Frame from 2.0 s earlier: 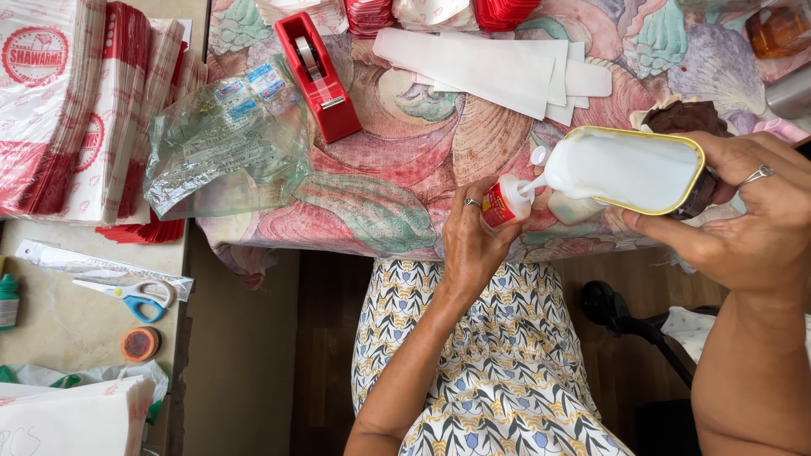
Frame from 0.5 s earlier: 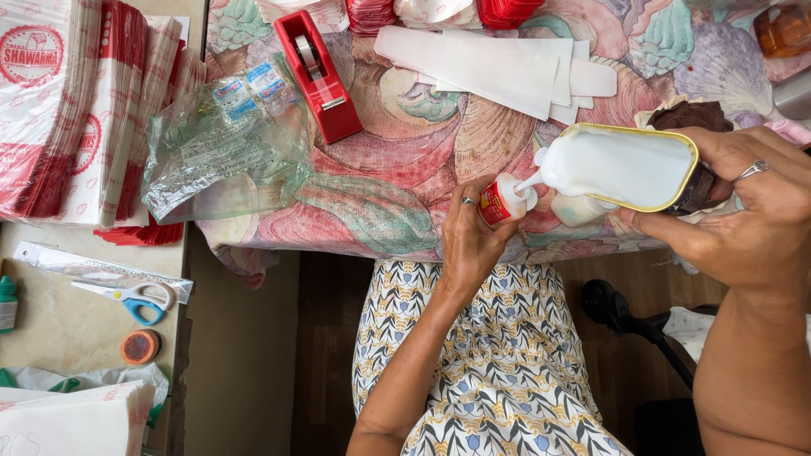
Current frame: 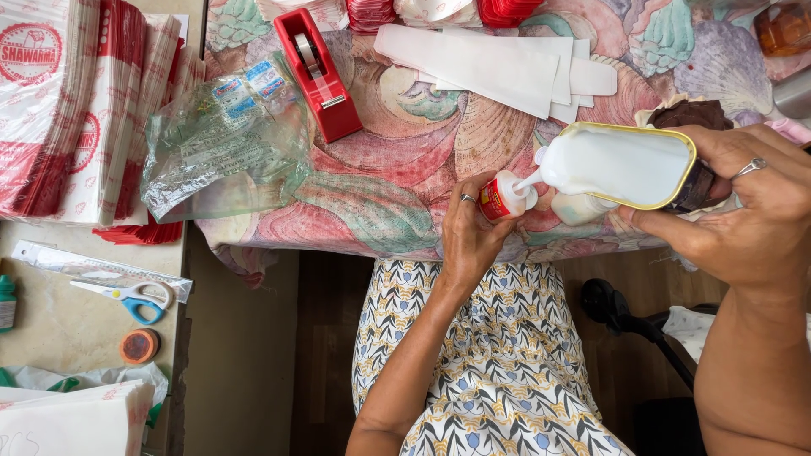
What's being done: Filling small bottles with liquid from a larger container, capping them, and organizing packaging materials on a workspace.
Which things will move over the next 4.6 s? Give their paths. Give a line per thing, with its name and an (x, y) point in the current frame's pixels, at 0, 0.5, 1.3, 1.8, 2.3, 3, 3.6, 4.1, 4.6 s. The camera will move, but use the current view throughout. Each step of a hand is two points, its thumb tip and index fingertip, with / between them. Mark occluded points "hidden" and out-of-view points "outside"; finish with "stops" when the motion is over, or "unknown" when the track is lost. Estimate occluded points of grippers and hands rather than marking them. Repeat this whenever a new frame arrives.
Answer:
luncheon meat tin: (630, 167) (630, 167) (625, 165) (623, 158) (624, 155) (628, 151) stops
small red-labelled glue bottle: (503, 198) (503, 195) (500, 193) (501, 187) (502, 184) stops
left hand: (522, 213)/(493, 174) (521, 212)/(492, 172) (517, 211)/(490, 170) (517, 208)/(493, 164) (521, 202)/(495, 160) stops
right hand: (629, 199)/(666, 135) (622, 195)/(664, 134) (619, 194)/(660, 132) (622, 186)/(661, 123) (623, 181)/(663, 117) (629, 183)/(661, 117) (633, 181)/(666, 116) stops

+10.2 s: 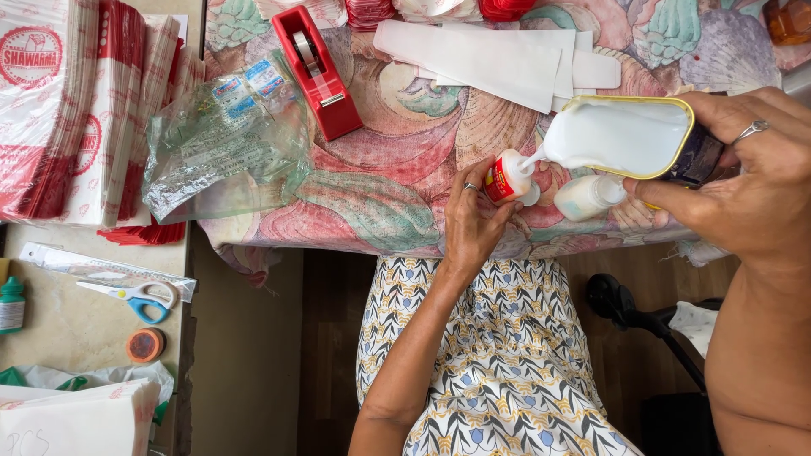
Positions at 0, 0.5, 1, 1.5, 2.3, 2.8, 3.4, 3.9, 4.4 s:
right hand: (636, 167)/(668, 107) (638, 167)/(671, 105) (639, 167)/(674, 103) (636, 169)/(677, 103) (624, 171)/(680, 103) (616, 174)/(670, 107) stops

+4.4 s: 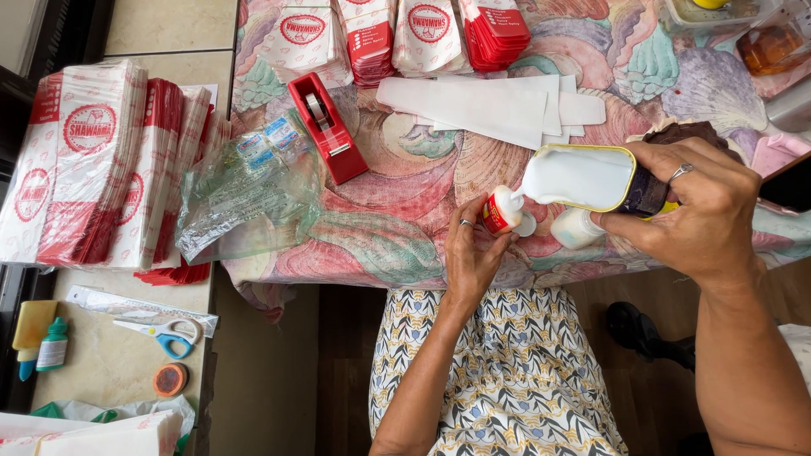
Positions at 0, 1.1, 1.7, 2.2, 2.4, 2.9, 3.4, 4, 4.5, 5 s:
right hand: (595, 203)/(631, 145) (599, 200)/(628, 151) (599, 200)/(628, 152) (603, 204)/(629, 148) (598, 201)/(629, 148) (597, 209)/(630, 152) (594, 212)/(635, 158) (586, 222)/(634, 178) (588, 223)/(635, 185) (586, 222)/(632, 190)

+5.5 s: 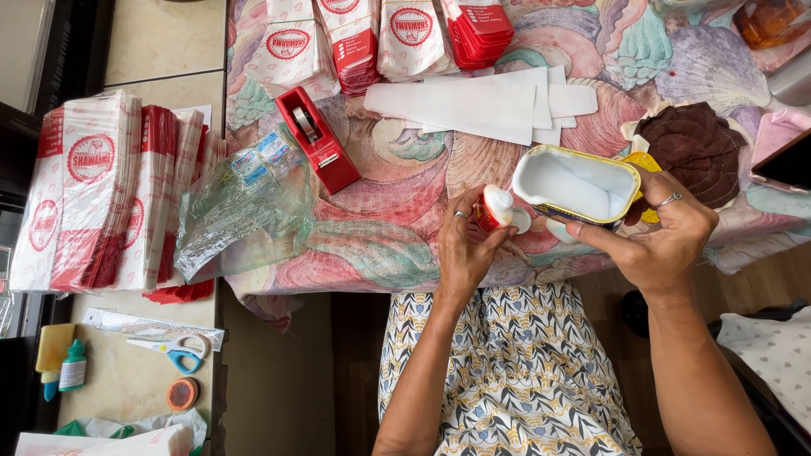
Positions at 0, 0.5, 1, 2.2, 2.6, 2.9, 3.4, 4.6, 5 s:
luncheon meat tin: (577, 186) (576, 188) (578, 189) (665, 180) (693, 190) (668, 203) (668, 217) (664, 212) (658, 221)
small red-labelled glue bottle: (493, 208) (493, 208) (493, 208) (540, 205) (550, 213) (548, 216) (523, 198) (436, 199) (436, 199)
left hand: (515, 228)/(483, 188) (514, 227)/(480, 189) (516, 230)/(481, 187) (568, 224)/(525, 176) (578, 232)/(537, 181) (573, 239)/(537, 189) (547, 223)/(510, 170) (466, 214)/(401, 209) (615, 260)/(629, 254)
right hand: (573, 218)/(615, 190) (571, 218)/(613, 194) (572, 219)/(614, 193) (643, 216)/(699, 188) (672, 224)/(731, 191) (663, 238)/(723, 192) (660, 240)/(717, 199) (653, 244)/(706, 204) (638, 247)/(680, 228)

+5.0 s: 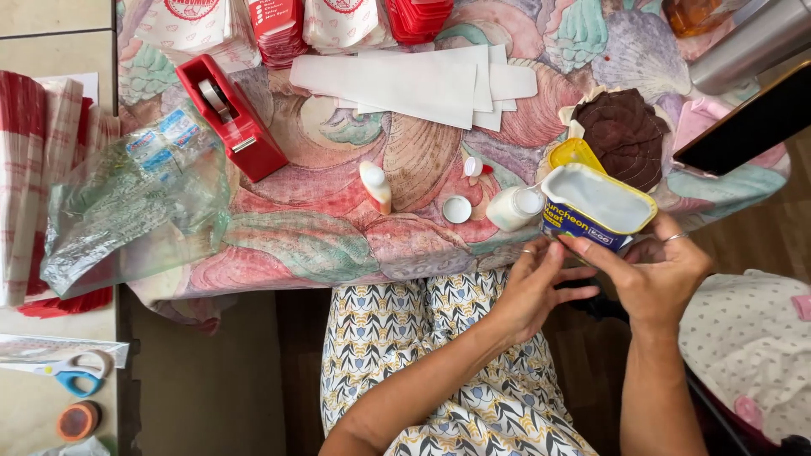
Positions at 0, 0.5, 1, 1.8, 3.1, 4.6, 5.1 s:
luncheon meat tin: (597, 209) (591, 231) (582, 224) (579, 222) (591, 231) (298, 232) (315, 211)
left hand: (557, 248)/(570, 240) (556, 236)/(586, 224) (555, 235)/(583, 219) (556, 229)/(588, 218) (558, 226)/(589, 222) (331, 250)/(284, 239) (352, 233)/(265, 238)
right hand: (578, 235)/(617, 216) (612, 268)/(638, 202) (572, 262)/(556, 173) (566, 257)/(546, 184) (564, 248)/(564, 212) (568, 242)/(547, 192) (555, 235)/(547, 192)

